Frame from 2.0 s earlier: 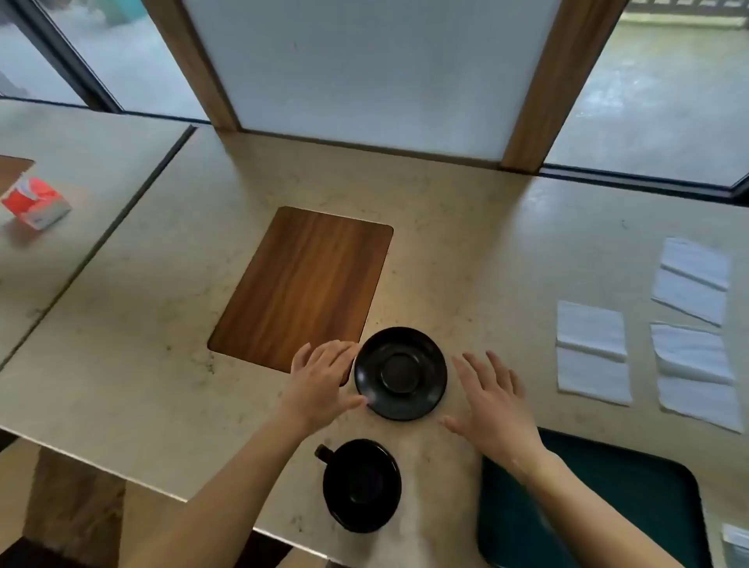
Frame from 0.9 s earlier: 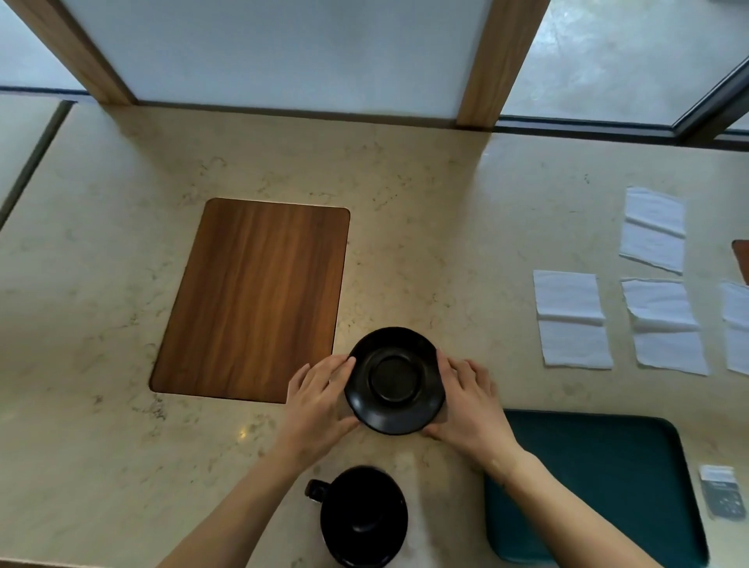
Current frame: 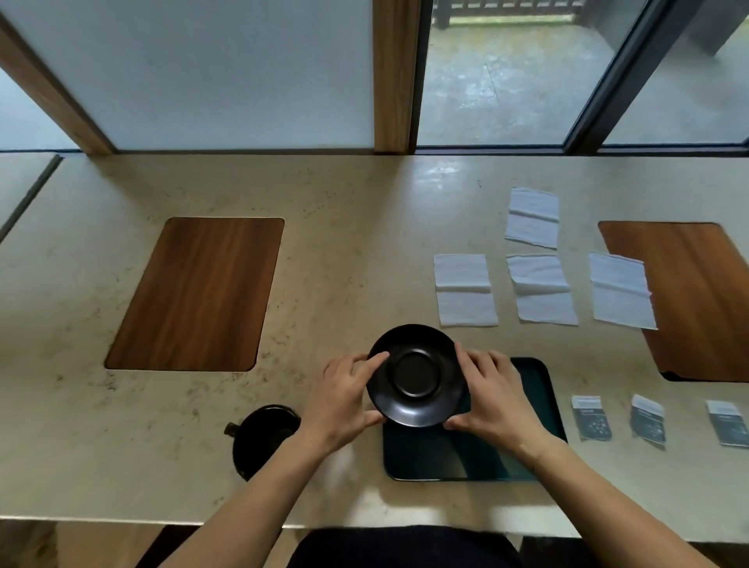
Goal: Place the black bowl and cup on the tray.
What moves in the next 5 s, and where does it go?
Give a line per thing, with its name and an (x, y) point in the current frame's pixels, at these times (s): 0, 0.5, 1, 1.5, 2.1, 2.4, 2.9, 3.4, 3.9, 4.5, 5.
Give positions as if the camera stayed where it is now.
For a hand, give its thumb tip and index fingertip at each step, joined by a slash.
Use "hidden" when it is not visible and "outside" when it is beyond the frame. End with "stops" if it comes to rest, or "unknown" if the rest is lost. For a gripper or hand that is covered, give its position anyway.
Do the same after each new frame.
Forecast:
black saucer: (415, 375) (430, 412) (431, 415) (418, 414) stops
black cup with handle: (263, 439) (263, 439) (263, 439) (263, 439) (269, 446) (271, 447) (273, 444) (283, 433) (365, 413) (434, 409) (434, 406)
left hand: (386, 414)/(382, 350) (402, 453)/(397, 385) (403, 455)/(397, 388) (355, 451)/(344, 386) (241, 462)/(244, 415) (234, 456)/(245, 418) (234, 437)/(246, 422) (242, 427)/(252, 415) (323, 406)/(330, 392) (390, 406)/(397, 391) (390, 404)/(397, 389)
right hand: (443, 423)/(457, 340) (458, 455)/(468, 374) (459, 459)/(470, 377) (391, 465)/(400, 382) (278, 488)/(294, 406) (272, 490)/(292, 402) (270, 484)/(288, 401) (285, 472)/(296, 392) (380, 452)/(381, 371) (460, 446)/(453, 365) (460, 442)/(451, 363)

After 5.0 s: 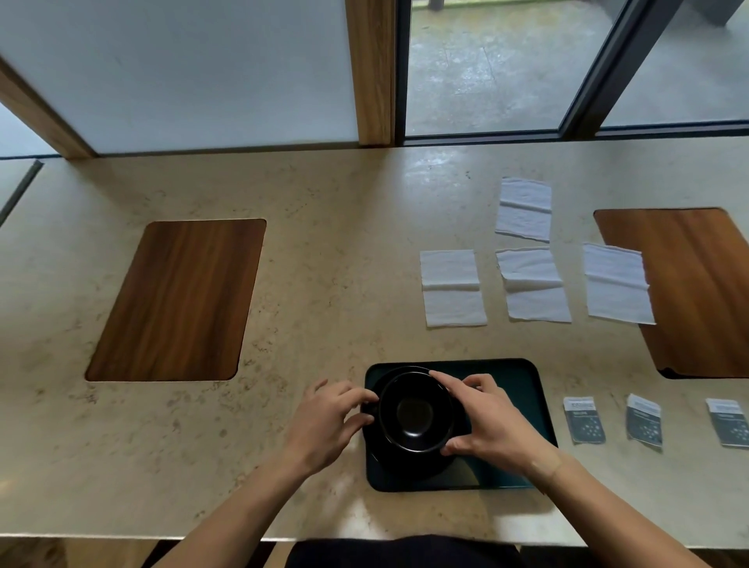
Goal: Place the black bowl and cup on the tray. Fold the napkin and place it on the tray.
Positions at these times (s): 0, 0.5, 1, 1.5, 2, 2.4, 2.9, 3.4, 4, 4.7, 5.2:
white paper napkin: (452, 288) (452, 288) (452, 288) (452, 288) (452, 288) (450, 284) (451, 275) (441, 287) (438, 283) (468, 273) (468, 273)
left hand: (370, 412)/(377, 396) (375, 414)/(376, 394) (381, 374)/(382, 359) (410, 312)/(410, 300) (428, 290)/(425, 279) (424, 281)/(422, 281) (426, 275)/(426, 273) (414, 275)/(414, 275) (414, 294)/(411, 273) (458, 289)/(452, 266) (510, 290)/(507, 270)
right hand: (441, 451)/(430, 369) (442, 454)/(436, 363) (456, 381)/(455, 338) (468, 320)/(473, 300) (472, 293)/(472, 274) (469, 286)/(471, 284) (471, 274)/(475, 272) (458, 292)/(463, 287) (456, 292)/(462, 270) (513, 295)/(521, 279) (562, 292)/(566, 275)

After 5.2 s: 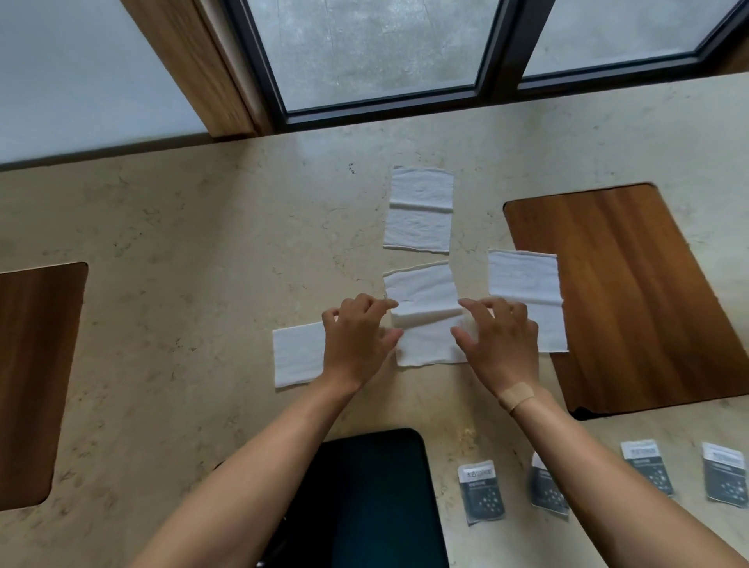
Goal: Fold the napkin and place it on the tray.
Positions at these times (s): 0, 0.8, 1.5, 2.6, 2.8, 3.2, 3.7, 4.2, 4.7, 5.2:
white paper napkin: (425, 314) (427, 317) (412, 324) (311, 350) (311, 351) (314, 352) (314, 354) (314, 361) stops
left hand: (396, 331)/(391, 304) (396, 316)/(396, 315) (382, 303)/(378, 302) (278, 354)/(270, 348) (276, 353)/(268, 344) (283, 355)/(275, 344) (280, 357)/(271, 348) (286, 337)/(277, 328) (355, 263)/(350, 248) (389, 219)/(386, 203)
right hand: (457, 326)/(464, 300) (456, 317)/(462, 312) (434, 324)/(440, 325) (337, 343)/(344, 338) (334, 345)/(342, 341) (336, 347)/(346, 334) (335, 356)/(348, 343) (361, 330)/(381, 315) (434, 266)/(453, 247) (443, 219)/(453, 200)

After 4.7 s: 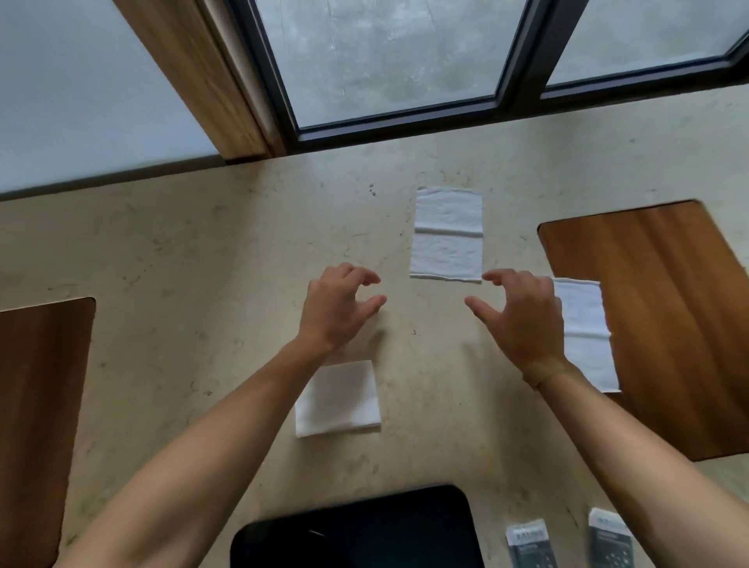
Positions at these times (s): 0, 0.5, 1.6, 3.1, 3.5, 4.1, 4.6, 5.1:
white paper napkin: (447, 234) (447, 234) (445, 256) (327, 386) (334, 397) (337, 396) (336, 396) (324, 394)
left hand: (383, 296)/(376, 280) (416, 245)/(412, 228) (417, 237)/(418, 238) (290, 388)/(286, 386) (298, 391)/(293, 388) (305, 394)/(296, 385) (303, 397)/(288, 378) (300, 400)/(285, 380)
right hand: (468, 298)/(488, 276) (474, 245)/(483, 223) (466, 252)/(472, 247) (367, 377)/(370, 374) (367, 387)/(369, 387) (367, 387)/(374, 383) (363, 391)/(374, 381) (364, 397)/(379, 375)

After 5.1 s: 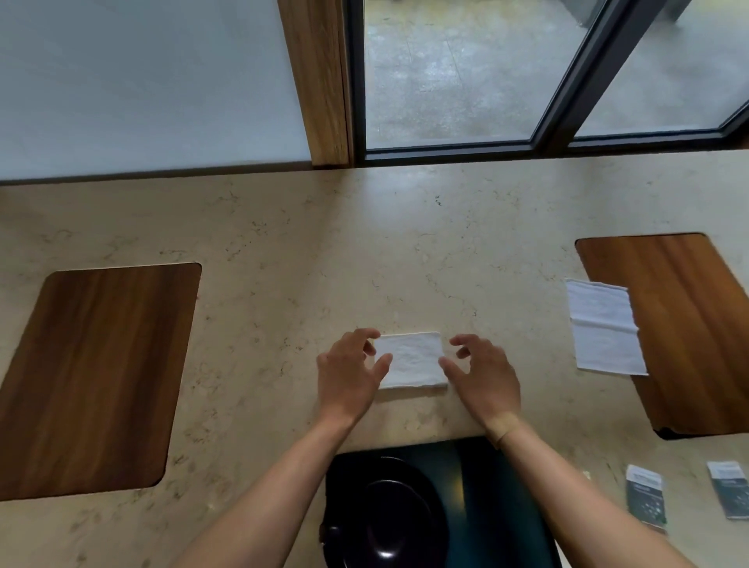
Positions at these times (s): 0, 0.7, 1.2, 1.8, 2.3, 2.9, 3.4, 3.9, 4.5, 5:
white paper napkin: (605, 327) (605, 327) (605, 327) (605, 327) (605, 329) (623, 340) (612, 354) (527, 346) (433, 343) (410, 360)
left hand: (391, 351)/(379, 335) (474, 358)/(467, 334) (575, 346)/(563, 322) (589, 328)/(584, 311) (583, 321)/(578, 317) (600, 317)/(596, 317) (593, 325)/(589, 320) (487, 354)/(488, 347) (401, 348)/(399, 348) (385, 365)/(377, 346)
right hand: (442, 356)/(452, 342) (560, 376)/(569, 357) (648, 357)/(653, 339) (638, 333)/(639, 313) (622, 333)/(630, 328) (644, 332)/(644, 333) (640, 350)/(640, 351) (560, 335)/(556, 334) (464, 349)/(462, 342) (438, 362)/(438, 344)

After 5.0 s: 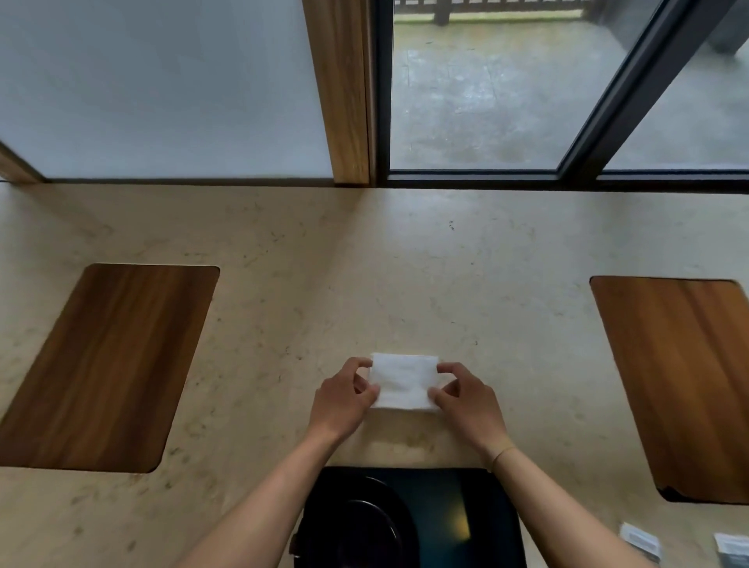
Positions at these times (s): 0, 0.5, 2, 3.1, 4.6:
white paper napkin: (404, 382) (405, 381) (404, 383) (420, 403) (467, 523)
left hand: (379, 384)/(373, 364) (380, 388)/(372, 362) (379, 365)/(374, 358) (390, 378)/(381, 377) (433, 488)/(433, 459)
right hand: (431, 387)/(434, 369) (428, 389)/(436, 365) (427, 371)/(431, 366) (446, 394)/(454, 390) (494, 511)/(498, 465)

